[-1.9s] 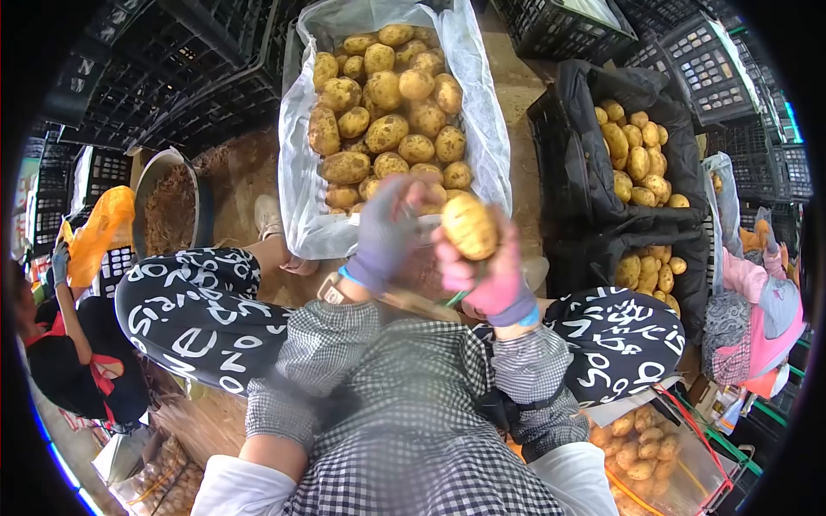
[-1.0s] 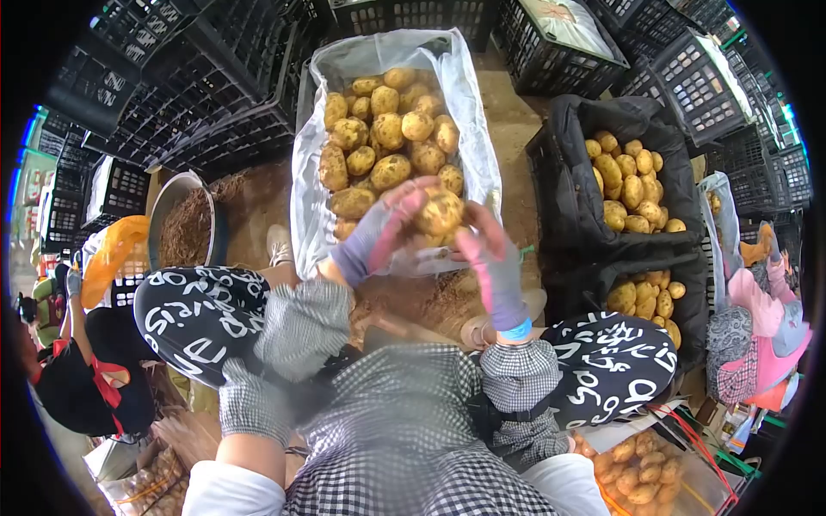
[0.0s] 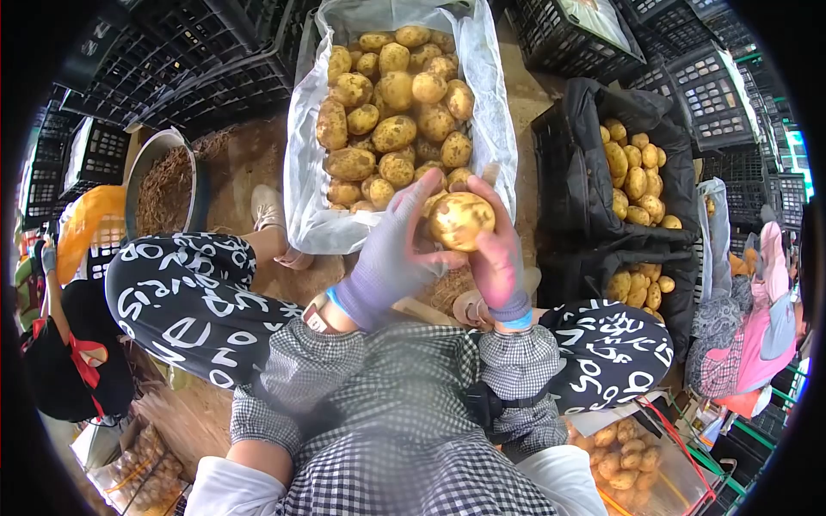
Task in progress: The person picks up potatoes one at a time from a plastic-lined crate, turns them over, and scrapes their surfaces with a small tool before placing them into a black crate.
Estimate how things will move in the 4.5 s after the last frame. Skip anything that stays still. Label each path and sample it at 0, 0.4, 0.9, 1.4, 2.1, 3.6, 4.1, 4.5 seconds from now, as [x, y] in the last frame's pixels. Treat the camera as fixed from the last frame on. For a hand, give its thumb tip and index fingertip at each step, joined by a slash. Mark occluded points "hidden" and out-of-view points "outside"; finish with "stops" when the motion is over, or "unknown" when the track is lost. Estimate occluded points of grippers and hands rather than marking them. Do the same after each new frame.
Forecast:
small scraper knife with green strap: [488, 178] [492, 182] [478, 183] [486, 184] [485, 177] hidden [514, 184] [486, 202]
yellow potato: [462, 221] [453, 216] [445, 220] [450, 215] [454, 208] hidden hidden hidden
yellow potato: [396, 169] [396, 169] [396, 169] [396, 169] [396, 169] hidden [458, 216] [454, 242]
left hand: [460, 251]/[439, 171] [448, 225]/[449, 186] [436, 210]/[438, 196] [441, 225]/[443, 191] [445, 234]/[445, 178] [420, 138]/[432, 119] [467, 259]/[474, 176] [458, 276]/[468, 208]
right hand: [483, 232]/[468, 184] [461, 251]/[468, 181] [447, 244]/[455, 191] [461, 227]/[461, 192] [468, 217]/[467, 182] [745, 471]/[751, 461] [470, 240]/[494, 192] [469, 230]/[473, 224]

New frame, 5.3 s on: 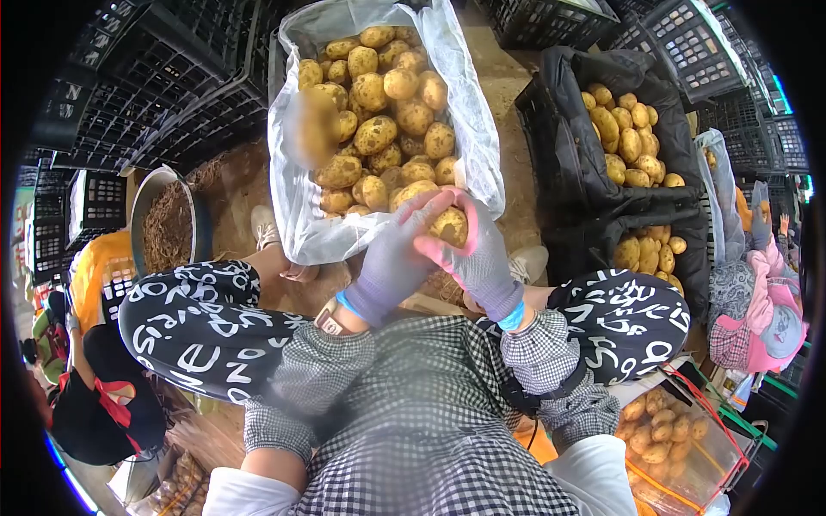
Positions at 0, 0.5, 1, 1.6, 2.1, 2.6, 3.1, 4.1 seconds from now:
small scraper knife with green strap: [465, 218] [464, 237] [455, 179] [460, 180] [478, 241] [492, 175] [508, 239] [480, 163]
yellow potato: [445, 227] [431, 220] [436, 227] [423, 214] [442, 225] [442, 232] [556, 196] [649, 132]
large oval yellow potato: [414, 193] [414, 193] [414, 193] [414, 193] [414, 193] [414, 193] [414, 193] [446, 202]
left hand: [448, 254]/[450, 194] [450, 255]/[433, 187] [437, 255]/[426, 190] [407, 223]/[412, 186] [439, 251]/[434, 193] [449, 244]/[442, 196] [414, 178]/[398, 169] [456, 231]/[437, 170]
right hand: [420, 244]/[449, 190] [463, 206]/[449, 200] [440, 239]/[438, 199] [430, 256]/[434, 188] [469, 207]/[459, 187] [473, 203]/[470, 188] [574, 194]/[549, 175] [470, 228]/[459, 171]

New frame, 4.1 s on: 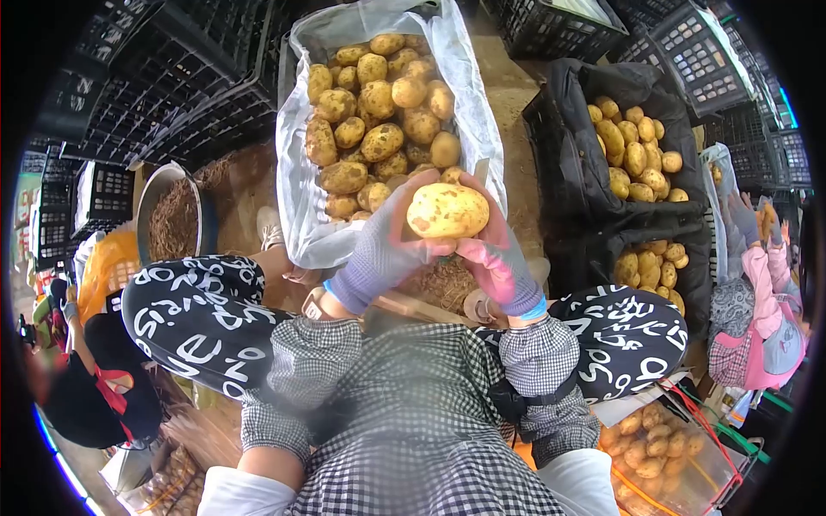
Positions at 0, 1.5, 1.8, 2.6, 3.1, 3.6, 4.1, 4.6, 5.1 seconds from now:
small scraper knife with green strap: [480, 174] [461, 185] [462, 184] [492, 174] [502, 177] [457, 231] [454, 237] [451, 238] [498, 193]
large oval yellow potato: [447, 212] [447, 241] [446, 232] [448, 217] [456, 220] [423, 205] [430, 210] [429, 211] [438, 218]
left hand: [454, 240]/[439, 180] [427, 240]/[412, 192] [434, 231]/[423, 195] [450, 257]/[426, 183] [438, 252]/[430, 207] [432, 241]/[407, 171] [437, 243]/[417, 178] [437, 244]/[416, 180] [443, 251]/[425, 184]
right hand: [468, 238]/[460, 181] [459, 254]/[451, 206] [454, 243]/[449, 206] [444, 251]/[459, 191] [450, 258]/[474, 195] [503, 234]/[465, 254] [501, 233]/[465, 269] [495, 239]/[463, 269] [496, 228]/[477, 223]

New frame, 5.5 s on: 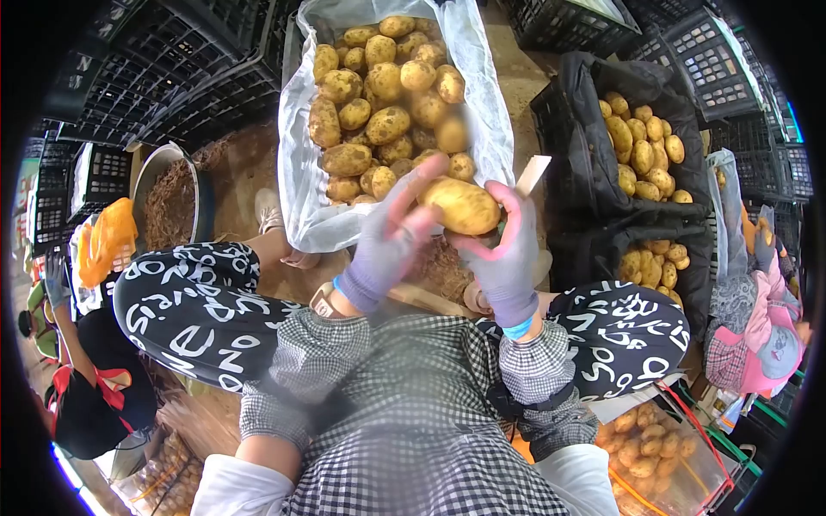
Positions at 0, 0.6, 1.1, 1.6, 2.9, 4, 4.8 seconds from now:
small scraper knife with green strap: [530, 178] [498, 172] [592, 205] [654, 235] [494, 177] [461, 206] [448, 215]
large oval yellow potato: [460, 206] [448, 210] [464, 224] [706, 269] hidden hidden hidden
round yellow potato: [417, 75] [417, 75] [417, 75] [421, 71] [454, 223] [435, 210] [434, 213]
left hand: [446, 221]/[432, 162] [425, 205]/[437, 174] [445, 220]/[460, 193] [424, 105]/[407, 67] [454, 235]/[448, 181] [433, 220]/[429, 178] [452, 240]/[431, 183]
right hand: [450, 237]/[481, 185] [464, 236]/[474, 180] [465, 227]/[465, 196] [700, 261]/[696, 225] [446, 259]/[466, 191] [472, 239]/[467, 191] [459, 248]/[454, 206]

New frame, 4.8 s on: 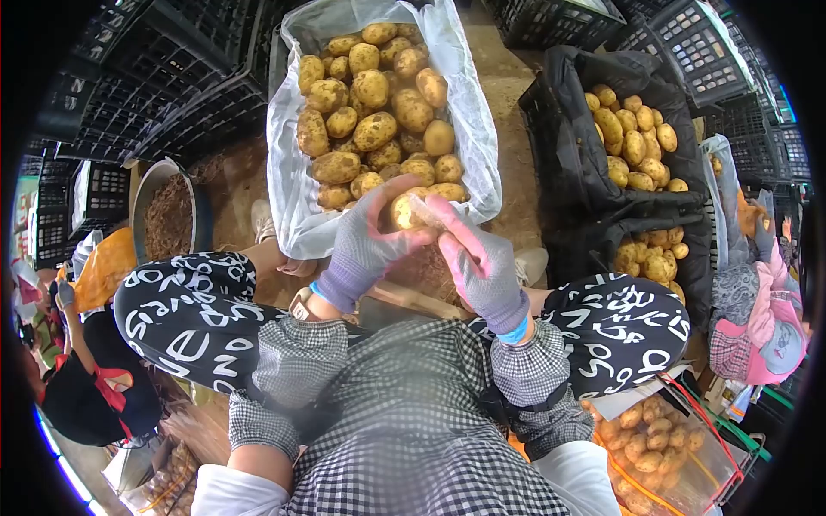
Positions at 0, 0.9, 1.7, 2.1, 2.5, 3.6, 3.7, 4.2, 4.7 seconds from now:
small scraper knife with green strap: [427, 214] [476, 181] [576, 225] [615, 246] [572, 169] [458, 202] [448, 211] [441, 216] [440, 207]
round yellow potato: [413, 213] [429, 217] [466, 215] [698, 246] hidden hidden hidden hidden hidden
dirt-speckled yellow potato: [439, 137] [439, 137] [439, 137] [443, 139] [449, 142] [407, 195] [405, 194] [411, 203] [425, 221]
left hand: [432, 238]/[412, 184] [440, 247]/[429, 178] [410, 174]/[427, 166] [459, 150]/[444, 155] [456, 167]/[442, 140] [420, 224]/[399, 171] [420, 222]/[396, 169] [430, 235]/[409, 180] [441, 250]/[425, 189]
right hand: [440, 246]/[432, 204] [436, 233]/[445, 192] [473, 224]/[472, 191] [663, 231]/[668, 197] [558, 191]/[549, 167] [468, 217]/[465, 177] [456, 228]/[447, 191] [450, 234]/[442, 196] [451, 228]/[448, 185]

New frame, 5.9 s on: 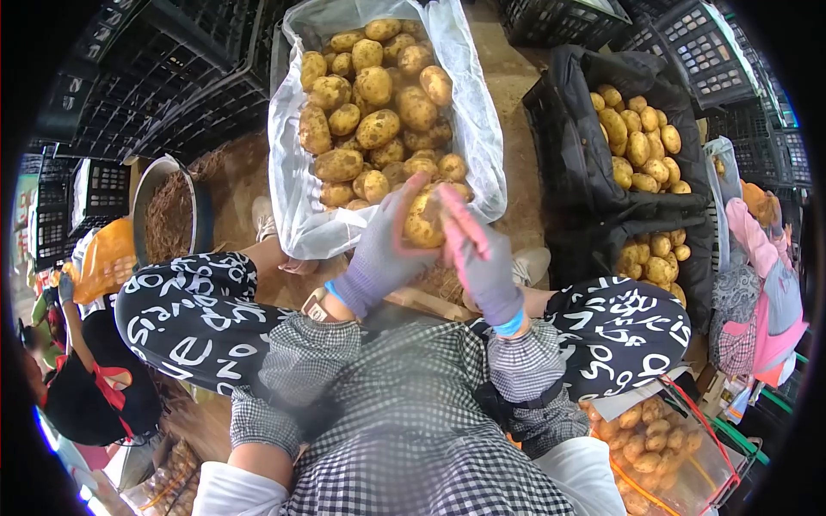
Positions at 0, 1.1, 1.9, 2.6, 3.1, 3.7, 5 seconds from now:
small scraper knife with green strap: [435, 209] [462, 206] [492, 182] [622, 215] [546, 169] [450, 191] [431, 203]
dirt-speckled yellow potato: [425, 221] [423, 211] [441, 220] [689, 240] [664, 245] stops
oval dirt-speckled potato: [377, 129] [377, 129] [377, 129] [382, 125] [422, 140] [429, 237] [413, 204]
left hand: [439, 254]/[420, 174] [433, 247]/[418, 170] [441, 231]/[433, 180] [394, 149]/[380, 122] [428, 160]/[412, 113] [422, 218]/[411, 192] [381, 194]/[415, 180]
right hand: [450, 229]/[447, 191] [463, 221]/[455, 193] [440, 244]/[460, 177] [686, 249]/[670, 203] [507, 204]/[523, 167] [422, 277]/[437, 201] [443, 230]/[441, 194]

